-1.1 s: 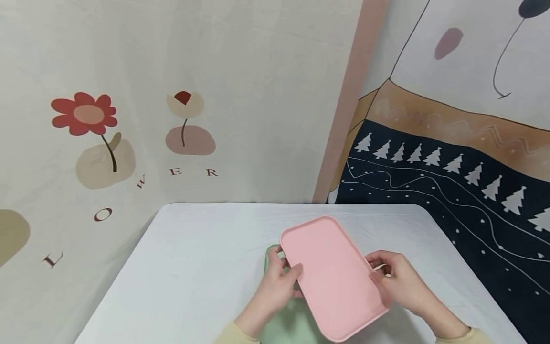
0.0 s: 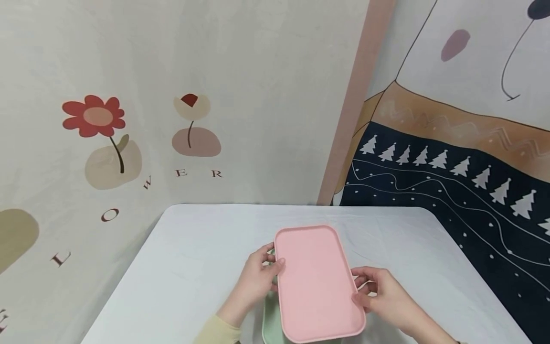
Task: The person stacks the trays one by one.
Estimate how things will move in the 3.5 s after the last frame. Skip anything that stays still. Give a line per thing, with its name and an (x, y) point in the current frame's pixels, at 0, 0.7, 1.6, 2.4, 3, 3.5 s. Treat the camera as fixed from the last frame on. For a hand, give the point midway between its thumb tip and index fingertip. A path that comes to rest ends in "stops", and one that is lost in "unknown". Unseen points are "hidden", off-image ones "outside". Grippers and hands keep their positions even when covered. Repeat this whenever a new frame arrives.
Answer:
pink rectangular tray: (318, 284) (304, 290) (303, 294) stops
left hand: (273, 251) (267, 259) (267, 265) stops
right hand: (344, 287) (329, 301) (329, 309) stops

